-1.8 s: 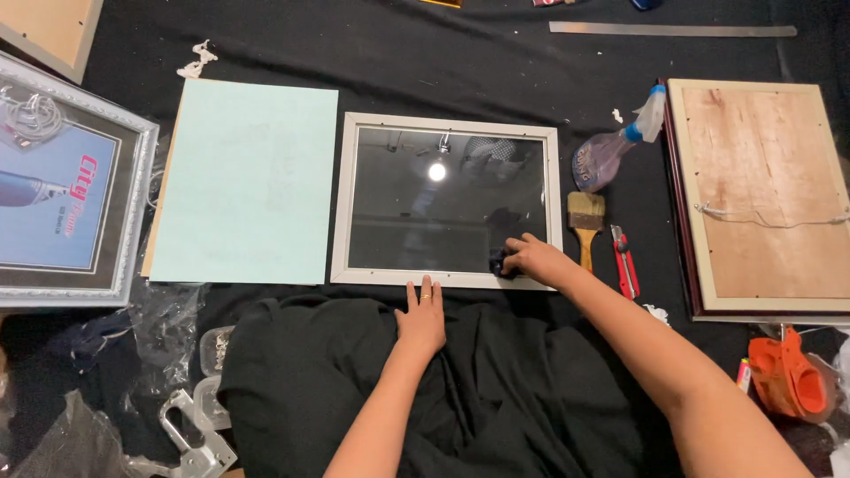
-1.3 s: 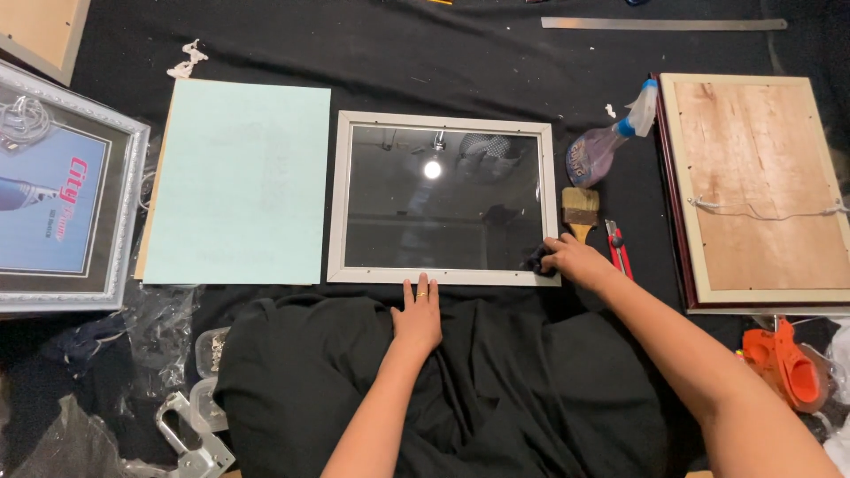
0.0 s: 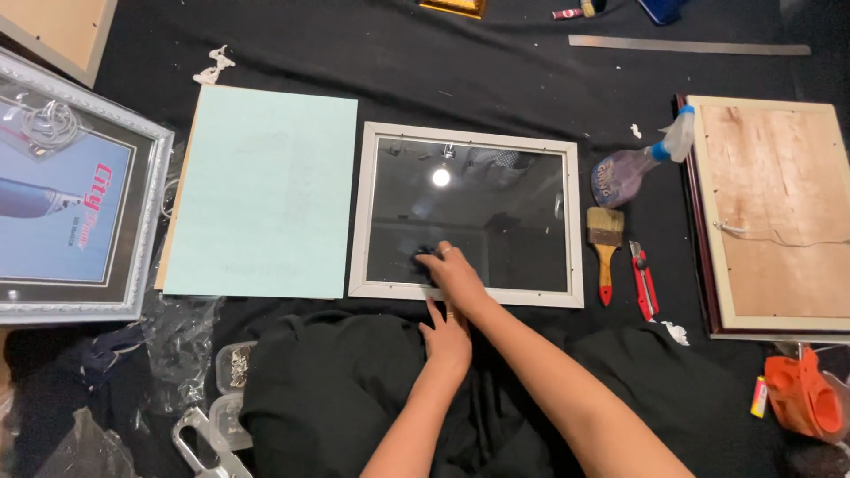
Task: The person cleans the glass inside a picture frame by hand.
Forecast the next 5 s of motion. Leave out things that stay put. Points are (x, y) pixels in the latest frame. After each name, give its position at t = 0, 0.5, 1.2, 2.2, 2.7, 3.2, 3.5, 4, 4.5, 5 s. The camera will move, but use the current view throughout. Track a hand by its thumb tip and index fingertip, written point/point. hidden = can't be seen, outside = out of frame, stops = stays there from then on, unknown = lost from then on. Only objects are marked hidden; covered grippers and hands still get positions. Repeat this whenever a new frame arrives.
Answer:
dark blue cleaning cloth: (426, 258) (555, 245) (373, 239) (448, 227) (409, 223) (554, 223) (482, 216) (368, 207) (548, 208) (384, 197)
left hand: (458, 337)/(458, 304) (450, 347)/(454, 302) (465, 349)/(456, 316) (462, 347)/(463, 312) (466, 352)/(463, 315) (457, 345)/(455, 309) (460, 347)/(458, 314) (467, 356)/(453, 330) (340, 245)/(341, 217) (348, 250)/(349, 224)
right hand: (436, 277)/(422, 265) (559, 255)/(557, 240) (381, 252)/(373, 236) (445, 237)/(451, 218) (420, 237)/(409, 215) (559, 233)/(560, 213) (479, 227)/(486, 208) (377, 221)/(368, 204) (552, 220)/(551, 199) (386, 215)/(384, 192)

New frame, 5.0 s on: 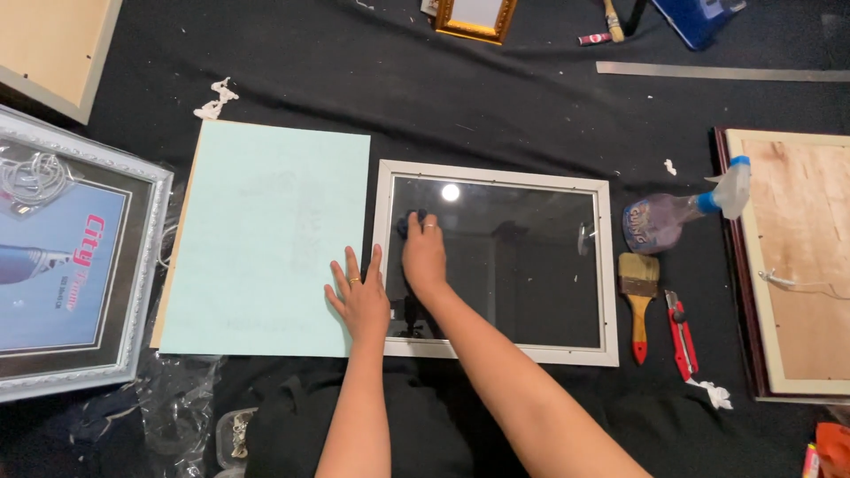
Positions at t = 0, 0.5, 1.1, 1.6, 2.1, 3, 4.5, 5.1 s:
dark blue cleaning cloth: (414, 220) (477, 208) (547, 206) (575, 204) (495, 193) (399, 185) (418, 240) (441, 317)
left hand: (377, 278)/(378, 249) (374, 278)/(374, 252) (383, 280)/(373, 253) (383, 280)/(374, 254) (385, 282)/(375, 252) (382, 279)/(377, 253) (384, 282)/(380, 256) (445, 305)/(443, 288)
right hand: (416, 240)/(415, 215) (480, 224)/(478, 202) (547, 218)/(550, 201) (574, 214)/(583, 199) (498, 201)/(505, 189) (407, 204)/(395, 188) (430, 253)/(416, 244) (541, 304)/(538, 276)

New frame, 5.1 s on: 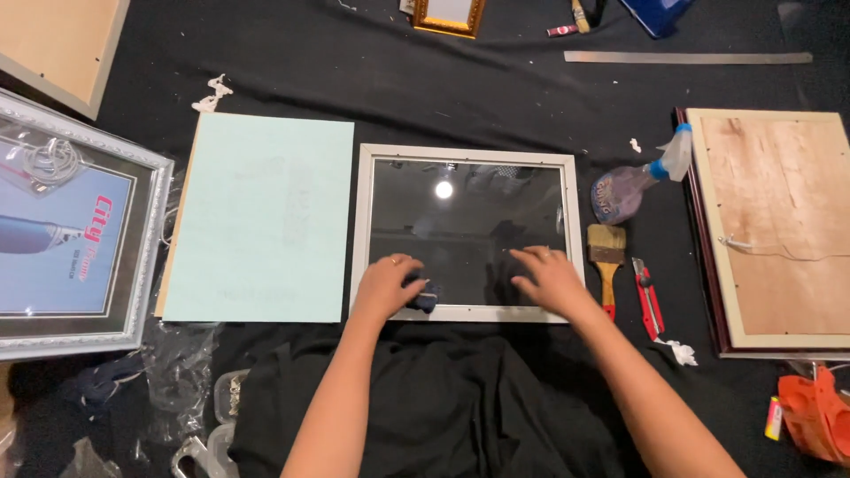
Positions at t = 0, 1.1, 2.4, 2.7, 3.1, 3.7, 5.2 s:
dark blue cleaning cloth: (421, 295) (427, 159) (461, 170) (465, 214) (483, 302) (490, 179) (520, 164)
white picture frame with glass: (467, 232) (461, 234) (456, 236) (456, 238) (455, 246) (457, 246) (449, 231)
left hand: (424, 283)/(422, 268) (411, 168)/(419, 156) (446, 174)/(454, 160) (458, 221)/(462, 214) (468, 306)/(476, 306) (485, 184)/(484, 176) (517, 172)/(521, 160)
right hand: (514, 278)/(511, 252) (566, 261)/(576, 241) (561, 262)/(571, 242) (561, 262)/(571, 244) (562, 266)/(569, 248) (566, 267)/(572, 250) (560, 250)/(562, 235)

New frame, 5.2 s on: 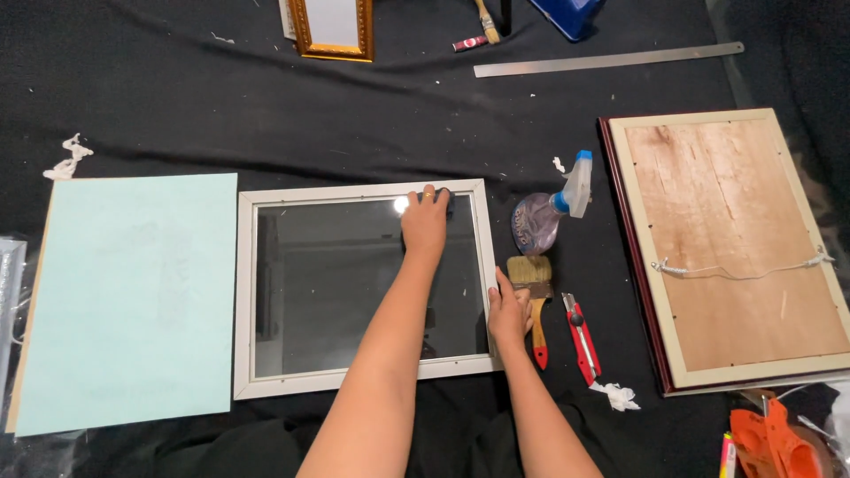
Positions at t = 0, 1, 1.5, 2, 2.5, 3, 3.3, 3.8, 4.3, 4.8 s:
dark blue cleaning cloth: (440, 200) (475, 248) (469, 202) (477, 272) (483, 336) (472, 332) (372, 338) (399, 335) (444, 330) (299, 341)
white picture frame with glass: (365, 285) (367, 288) (368, 286) (371, 281) (375, 276) (379, 274) stops
left hand: (438, 209)/(441, 196) (470, 249)/(475, 246) (464, 201)/(467, 195) (472, 277)/(480, 270) (473, 331)/(486, 332) (468, 336)/(478, 336) (368, 346)/(376, 346) (396, 337)/(405, 340) (441, 326)/(451, 329) (282, 345)/(301, 334)

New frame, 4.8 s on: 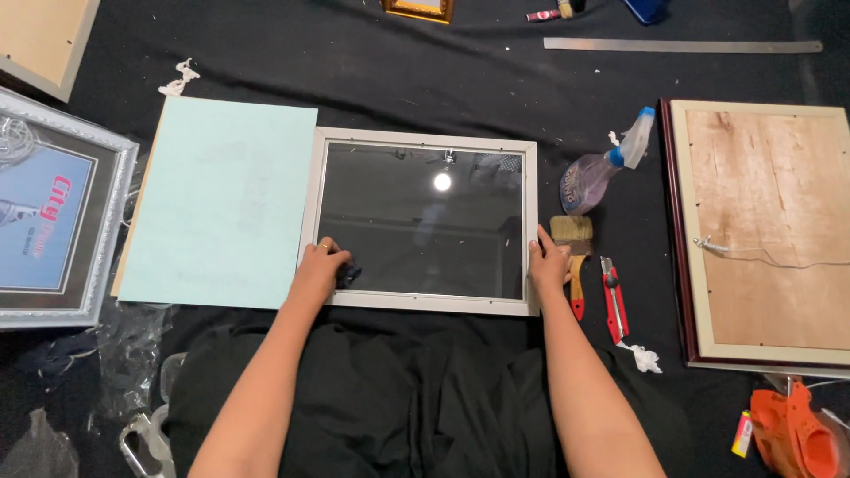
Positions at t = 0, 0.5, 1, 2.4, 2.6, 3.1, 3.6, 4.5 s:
dark blue cleaning cloth: (345, 272) (510, 268) (397, 244) (373, 222) (330, 215) (508, 224) (373, 209) (516, 222)
white picture frame with glass: (421, 220) (417, 218) (421, 223) (422, 232) (420, 232) (411, 233) stops
left hand: (330, 273)/(347, 266) (506, 266)/(510, 267) (393, 253)/(404, 248) (370, 237)/(373, 217) (330, 233)/(328, 211) (511, 240)/(511, 219) (368, 223)/(375, 204) (509, 235)/(517, 216)
right hand: (533, 240)/(538, 226) (532, 239)/(537, 225) (535, 243)/(540, 229) (536, 249)/(541, 235) (535, 250)/(539, 236) (527, 254)/(532, 238) (535, 251)/(538, 238) (532, 252)/(534, 246)

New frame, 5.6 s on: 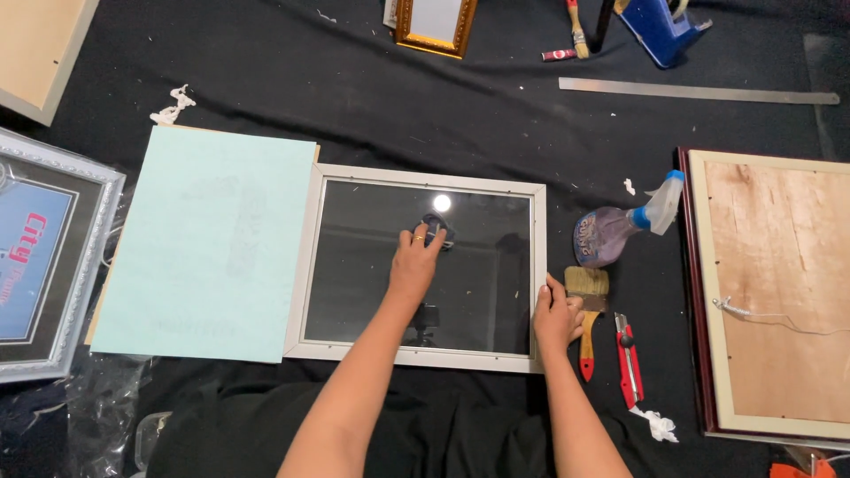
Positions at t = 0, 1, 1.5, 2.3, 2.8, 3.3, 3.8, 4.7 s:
dark blue cleaning cloth: (436, 232) (410, 188) (531, 205) (327, 270) (456, 291) (430, 307) (374, 288) (501, 303)
white picture frame with glass: (422, 267) (421, 263) (419, 267) (423, 263) (419, 262) (425, 261) (424, 251) (438, 253)
left hand: (429, 249)/(440, 233) (415, 204)/(413, 187) (530, 225)/(535, 204) (320, 291)/(330, 269) (462, 313)/(466, 291) (430, 314)/(436, 315) (385, 302)/(388, 293) (326, 307)/(312, 283)
right hand: (546, 288)/(547, 279) (546, 287)/(547, 279) (546, 289)/(547, 280) (545, 283)/(546, 272) (543, 288)/(542, 271) (548, 287)/(547, 269) (544, 282)/(546, 266) (503, 312)/(504, 293)

